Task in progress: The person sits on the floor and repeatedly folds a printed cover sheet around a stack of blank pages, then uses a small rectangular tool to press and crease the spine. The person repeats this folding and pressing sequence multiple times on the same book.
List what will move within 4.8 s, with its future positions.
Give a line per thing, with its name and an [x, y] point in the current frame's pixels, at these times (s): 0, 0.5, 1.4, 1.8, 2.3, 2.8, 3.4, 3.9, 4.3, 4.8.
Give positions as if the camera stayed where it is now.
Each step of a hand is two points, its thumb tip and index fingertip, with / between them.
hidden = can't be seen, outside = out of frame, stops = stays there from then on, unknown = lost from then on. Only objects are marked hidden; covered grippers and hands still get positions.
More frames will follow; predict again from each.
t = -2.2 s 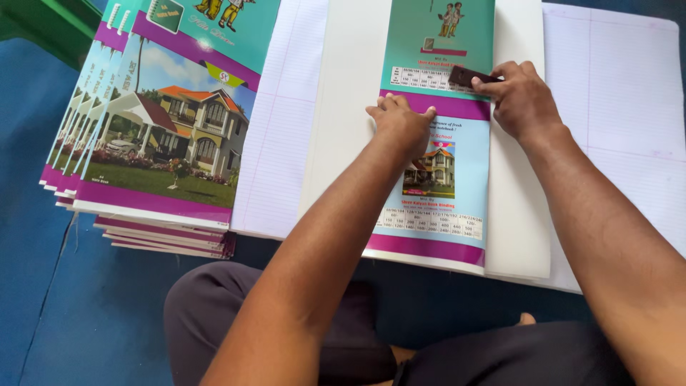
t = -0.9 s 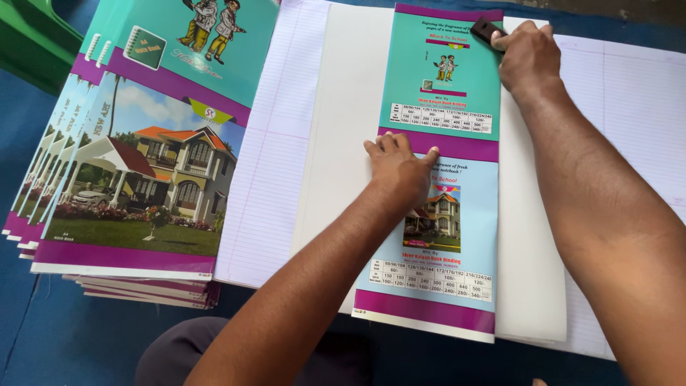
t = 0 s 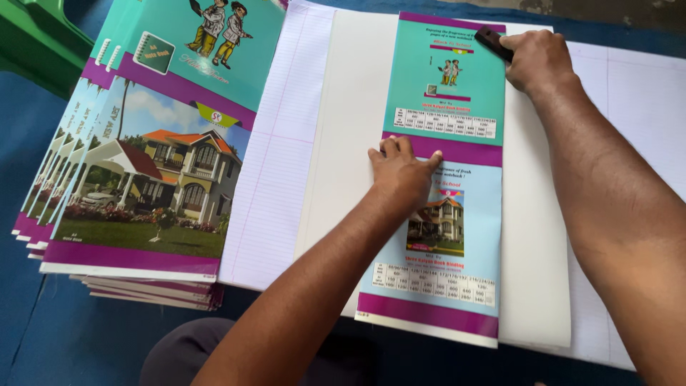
dark brown rectangular creasing tool: [498, 46] [502, 89] [483, 188] [477, 231] [468, 286] [459, 341] [464, 349] [536, 262] [594, 248] [604, 262]
teal and purple printed cover sheet with white inside: [443, 150] [460, 174] [454, 214] [448, 223] [455, 229] [457, 239] [484, 262] [496, 247] [522, 260] [522, 252]
left hand: [425, 189]/[440, 154] [422, 222]/[451, 169] [416, 286]/[433, 207] [407, 296]/[426, 215] [414, 305]/[425, 215] [412, 311]/[420, 226] [444, 324]/[430, 270] [458, 296]/[458, 251] [596, 362]/[556, 289] [585, 348]/[561, 284]
right hand: [512, 63]/[501, 38] [532, 122]/[517, 98] [547, 283]/[512, 246] [542, 352]/[501, 314] outside outside outside outside outside outside

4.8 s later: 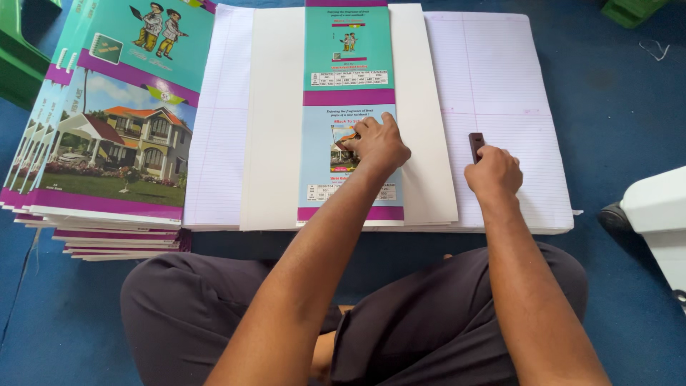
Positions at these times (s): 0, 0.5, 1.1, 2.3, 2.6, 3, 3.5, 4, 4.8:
teal and purple printed cover sheet with white inside: [349, 99] [346, 101] [328, 69] [163, 78] [137, 74] [137, 78] stops
left hand: [398, 151]/[383, 121] [392, 141]/[392, 129] [346, 110]/[348, 105] [119, 84]/[114, 57] [75, 96]/[70, 72] [81, 115]/[71, 103] [200, 135]/[190, 120] [262, 157]/[242, 139] [247, 152]/[228, 136]
right hand: [477, 168]/[480, 155] [427, 165]/[443, 168] [426, 167]/[442, 161] [406, 169]/[421, 164] [402, 170]/[420, 164] [403, 170]/[419, 164] [402, 165]/[419, 161] [396, 164]/[415, 160] [399, 160]/[408, 151]

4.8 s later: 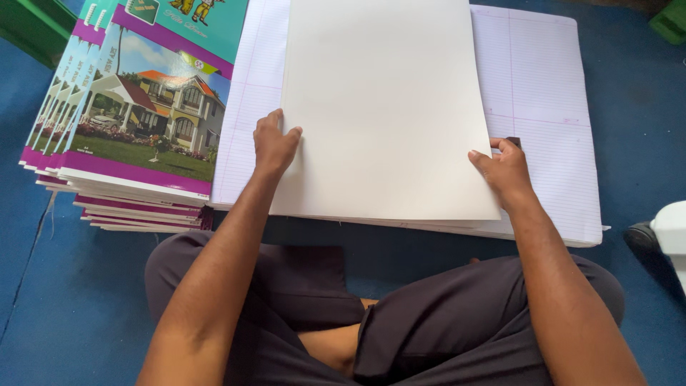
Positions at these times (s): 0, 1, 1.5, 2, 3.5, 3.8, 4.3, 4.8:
teal and purple printed cover sheet with white inside: [384, 96] [400, 90] [428, 91] [429, 95] [395, 55] [388, 61] [383, 63] [379, 74]
left hand: [299, 130]/[278, 111] [314, 132]/[299, 113] [344, 136]/[325, 119] [348, 140]/[333, 135] [349, 89]/[345, 102] [342, 95]/[340, 104] [334, 97]/[334, 108] [322, 104]/[308, 106]
right hand: [471, 154]/[479, 146] [507, 141]/[510, 125] [554, 111]/[529, 88] [525, 104]/[513, 84] [334, 144]/[340, 114] [340, 122]/[345, 99] [368, 79]/[385, 51] [362, 96]/[378, 64]

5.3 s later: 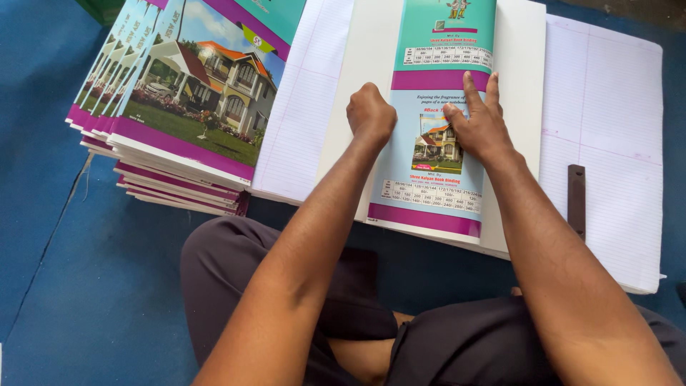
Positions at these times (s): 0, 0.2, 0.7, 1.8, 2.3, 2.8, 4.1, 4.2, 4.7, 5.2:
dark brown rectangular creasing tool: [577, 202] [577, 202] [577, 202] [577, 202] [577, 202] [577, 202] [576, 136] [549, 126] [482, 117] [488, 80]
teal and purple printed cover sheet with white inside: [441, 81] [438, 82] [433, 87] [443, 87] [453, 85] [455, 84] [466, 81] [464, 81] [459, 77] [458, 72]
left hand: [383, 110]/[378, 103] [378, 107]/[376, 103] [376, 108]/[374, 105] [415, 113]/[414, 94] [428, 140]/[422, 86] [427, 139]/[445, 87] [451, 141]/[453, 82] [448, 140]/[450, 80] [444, 136]/[453, 72] [442, 131]/[450, 67]
right hand: [445, 108]/[468, 75] [442, 109]/[464, 77] [436, 112]/[459, 80] [442, 111]/[460, 86] [452, 106]/[471, 81] [470, 107]/[479, 91] [594, 150]/[597, 123] [571, 140]/[566, 111] [509, 124]/[490, 113] [501, 76]/[493, 76]

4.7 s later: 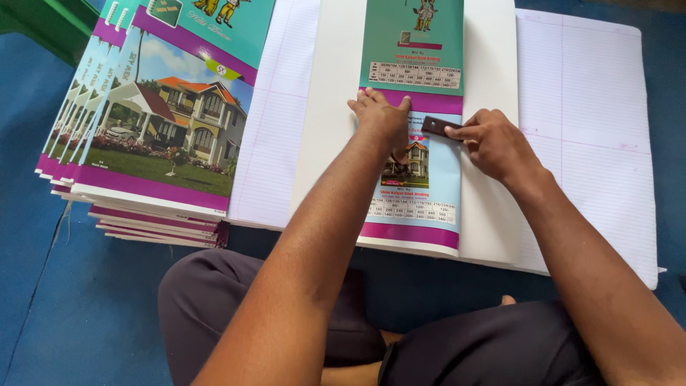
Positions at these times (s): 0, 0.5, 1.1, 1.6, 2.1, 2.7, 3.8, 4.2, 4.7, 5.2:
dark brown rectangular creasing tool: [450, 131] [452, 89] [452, 45] [450, 18] outside outside [450, 37] [449, 60] [447, 85] [448, 127]
teal and purple printed cover sheet with white inside: [412, 101] [411, 95] [410, 82] [408, 74] [407, 64] [407, 59] [409, 80] [409, 78] [409, 81] [415, 87]
left hand: [402, 164]/[407, 95] [400, 158]/[404, 89] [400, 146]/[404, 78] [399, 138]/[403, 72] [400, 127]/[402, 63] [399, 119]/[402, 56] [403, 147]/[396, 78] [406, 145]/[396, 76] [406, 147]/[396, 78] [410, 155]/[394, 83]
right hand: [469, 146]/[448, 136] [457, 95]/[450, 95] [450, 49]/[452, 54] [452, 19]/[450, 22] outside outside [468, 45]/[454, 29] [468, 65]/[453, 56] [463, 97]/[451, 81] [471, 139]/[451, 121]

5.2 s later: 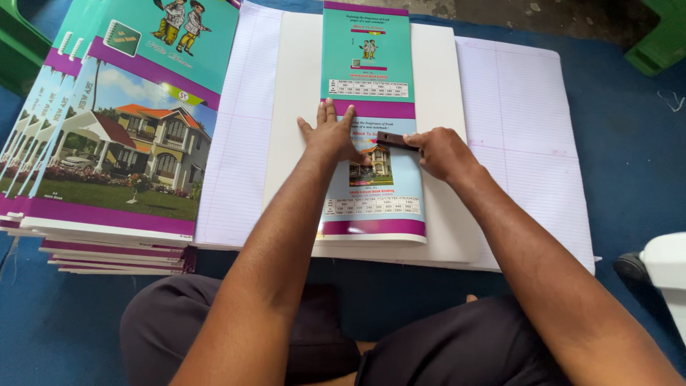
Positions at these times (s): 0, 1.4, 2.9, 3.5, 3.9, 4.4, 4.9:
dark brown rectangular creasing tool: [402, 143] [416, 252] [521, 226] [536, 230] stops
teal and purple printed cover sheet with white inside: [369, 108] [375, 125] [398, 143] [393, 156] [396, 163] [395, 159] [407, 160]
left hand: [369, 169]/[350, 105] [378, 182]/[339, 131] [449, 223]/[419, 179] [437, 238]/[420, 190] [437, 239]/[431, 217] [422, 239]/[427, 215] [419, 226]/[429, 207]
right hand: [423, 153]/[403, 137] [433, 248]/[422, 247] [528, 245]/[524, 222] [527, 239]/[537, 222] [486, 232]/[497, 217] stops

